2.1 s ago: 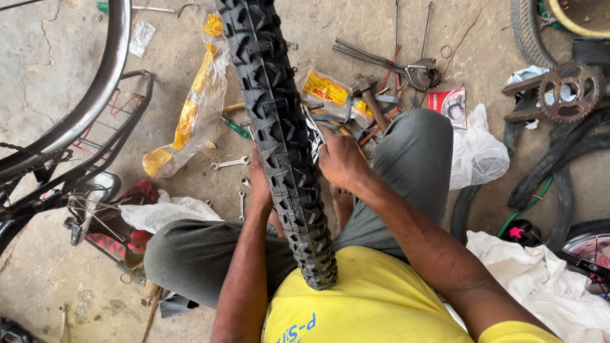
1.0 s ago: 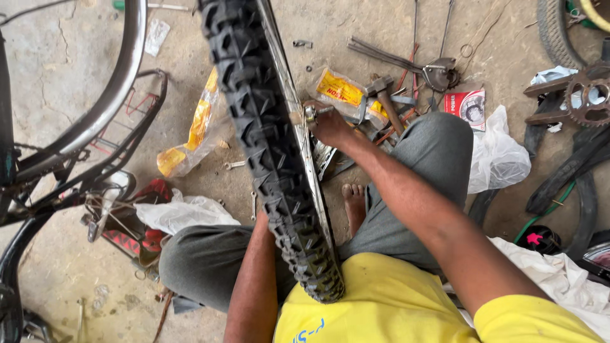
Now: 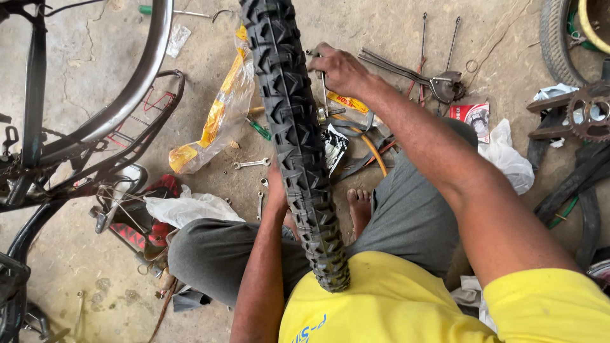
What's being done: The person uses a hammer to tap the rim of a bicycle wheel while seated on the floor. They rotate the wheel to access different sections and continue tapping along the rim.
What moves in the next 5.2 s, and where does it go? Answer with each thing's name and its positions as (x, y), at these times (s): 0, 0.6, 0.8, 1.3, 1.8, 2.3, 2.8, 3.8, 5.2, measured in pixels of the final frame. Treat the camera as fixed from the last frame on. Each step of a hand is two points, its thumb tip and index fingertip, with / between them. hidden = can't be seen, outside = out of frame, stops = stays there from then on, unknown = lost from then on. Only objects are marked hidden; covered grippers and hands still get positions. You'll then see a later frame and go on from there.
bicycle wheel with knobby black tire: (292, 122) (286, 122) (285, 121) (287, 127) (282, 126) (281, 124) (276, 124) (313, 107) (304, 103)
silver open-end wrench: (324, 91) (345, 72) (349, 129) (360, 165) stops
long steel ring spanner: hidden hidden hidden (258, 156) (267, 181) (276, 205) stops
left hand: (282, 162)/(290, 157) (285, 167)/(289, 160) (280, 165)/(285, 159) (267, 166)/(259, 160) (263, 135)/(261, 127) (270, 134)/(269, 127) (274, 167)/(271, 133) (252, 90)/(260, 104) (243, 97)/(252, 95)
right hand: (327, 70)/(309, 71) (364, 75)/(360, 67) (346, 99)/(347, 103) (334, 111)/(329, 108) (339, 104)/(336, 104) (335, 104)/(332, 102) (319, 165)/(313, 115) (318, 71)/(311, 67) (319, 67)/(307, 80)

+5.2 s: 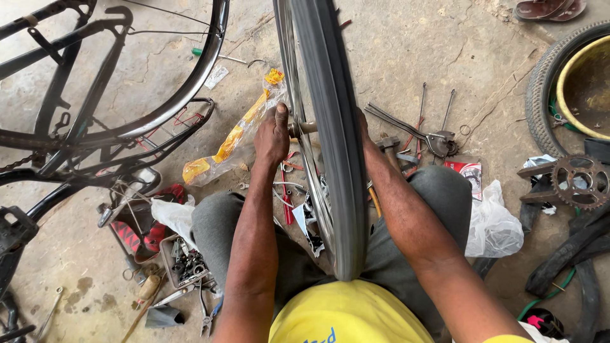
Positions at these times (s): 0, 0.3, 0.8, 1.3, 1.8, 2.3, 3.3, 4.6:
bicycle wheel with knobby black tire: (324, 127) (314, 129) (299, 122) (314, 125) (317, 127) (324, 127) (303, 122) (304, 126)
left hand: (279, 106)/(282, 112) (280, 104)/(274, 104) (289, 116)/(282, 110) (288, 102)/(287, 110) (288, 101)/(287, 107) (287, 102)/(290, 109) stops
right hand: (341, 102)/(329, 112) (339, 92)/(335, 94) (337, 93)/(331, 99) (341, 94)/(339, 92) (340, 97)/(338, 96) (338, 105)/(333, 111) (336, 95)/(331, 105) (333, 98)/(332, 95)

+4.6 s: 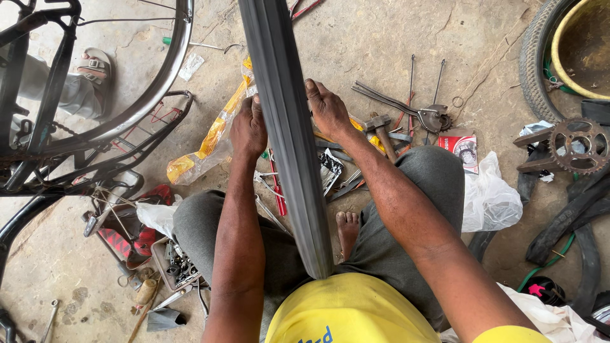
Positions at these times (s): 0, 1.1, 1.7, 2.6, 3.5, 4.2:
bicycle wheel with knobby black tire: (283, 119) (290, 128) (296, 135) (293, 134) (283, 135) (280, 136)
left hand: (257, 98)/(256, 100) (260, 116)/(259, 130) (260, 144)/(258, 135) (258, 146)/(258, 136) stops
right hand: (309, 87)/(310, 83) (307, 102)/(305, 112) (304, 120)/(302, 116) (302, 124)/(300, 116) (311, 129)/(309, 127) (308, 131)/(308, 131)

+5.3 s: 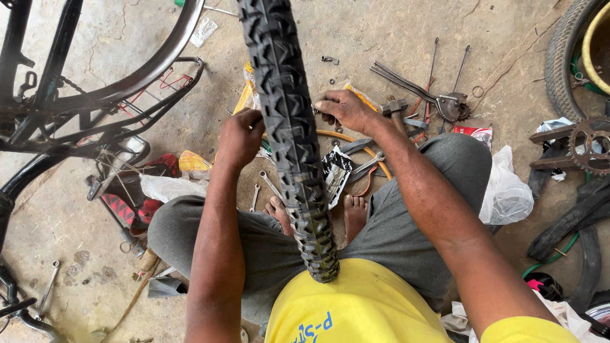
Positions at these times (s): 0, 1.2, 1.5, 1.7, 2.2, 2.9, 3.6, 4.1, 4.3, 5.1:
bicycle wheel with knobby black tire: (288, 114) (307, 115) (303, 113) (295, 121) (307, 121) (323, 119) (336, 97) (327, 97) (327, 98) (318, 100)
left hand: (262, 121)/(261, 116) (260, 122)/(263, 130) (256, 115)/(263, 136) (258, 118)/(261, 134) (263, 117)/(264, 129) (293, 157)/(278, 106) (301, 79)/(288, 105) (275, 69)/(273, 89) stops
right hand: (318, 104)/(324, 115) (325, 116)/(324, 115) (320, 102)/(321, 112) (322, 109)/(324, 112) (327, 106)/(330, 106) (335, 139)/(333, 123) (315, 71)/(326, 67) (319, 58)/(332, 68) (316, 58)/(328, 65) (312, 61)/(321, 72)

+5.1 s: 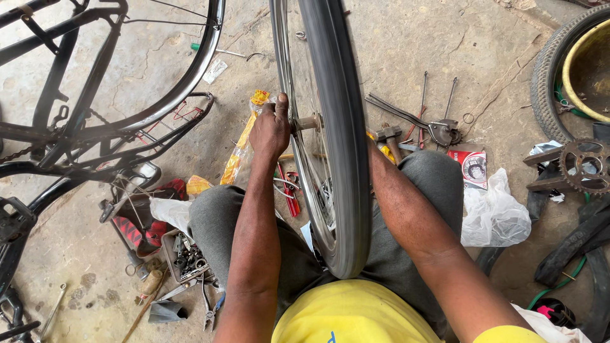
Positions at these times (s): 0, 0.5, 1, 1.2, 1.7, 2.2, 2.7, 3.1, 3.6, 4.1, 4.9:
bicycle wheel with knobby black tire: (322, 122) (326, 121) (333, 119) (335, 119) (330, 114) (308, 69) (286, 72) (295, 90) (285, 83) (303, 87) (259, 62)
black bicycle frame with fender and rack: (76, 131) (76, 131) (76, 131) (76, 131) (76, 131) (76, 131) (76, 131) (76, 131) (15, 170) (21, 159) (112, 151)
left hand: (281, 95)/(278, 112) (282, 94)/(277, 108) (282, 94)/(278, 108) (284, 95)/(280, 110) (284, 99)/(275, 101) (273, 112)/(226, 82) (216, 141)/(195, 124) (103, 100)/(80, 107) (113, 102)/(109, 123) (121, 104)/(112, 136) (105, 157)/(104, 178)
right hand: (316, 87)/(324, 97) (317, 91)/(328, 108) (323, 89)/(331, 111) (323, 90)/(330, 111) (326, 93)/(339, 101) (333, 68)/(333, 92) (300, 64)/(304, 68) (301, 79)/(301, 74) (288, 83)/(289, 83) (293, 82)/(290, 78) (282, 65)/(281, 63)

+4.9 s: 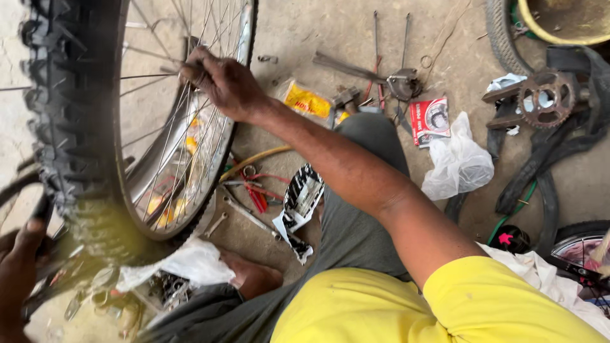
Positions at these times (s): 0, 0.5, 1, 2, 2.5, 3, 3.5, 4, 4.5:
bicycle wheel with knobby black tire: (157, 76) (160, 90) (189, 103) (185, 114) (173, 109) (170, 107) stops
black bicycle frame with fender and rack: (33, 224) (46, 251) outside outside outside outside outside outside outside
left hand: (34, 228)/(45, 249) (55, 203)/(45, 209) (77, 206)/(67, 221) (5, 224)/outside outside (35, 220)/(29, 225) (40, 220)/(32, 225) (47, 221)/(36, 225) (48, 223)/(36, 228)
right hand: (186, 72)/(188, 69) (185, 94)/(189, 90) (204, 83)/(194, 96) (189, 111)/(199, 112) (181, 123)/(190, 120) (175, 126)/(184, 121) stops

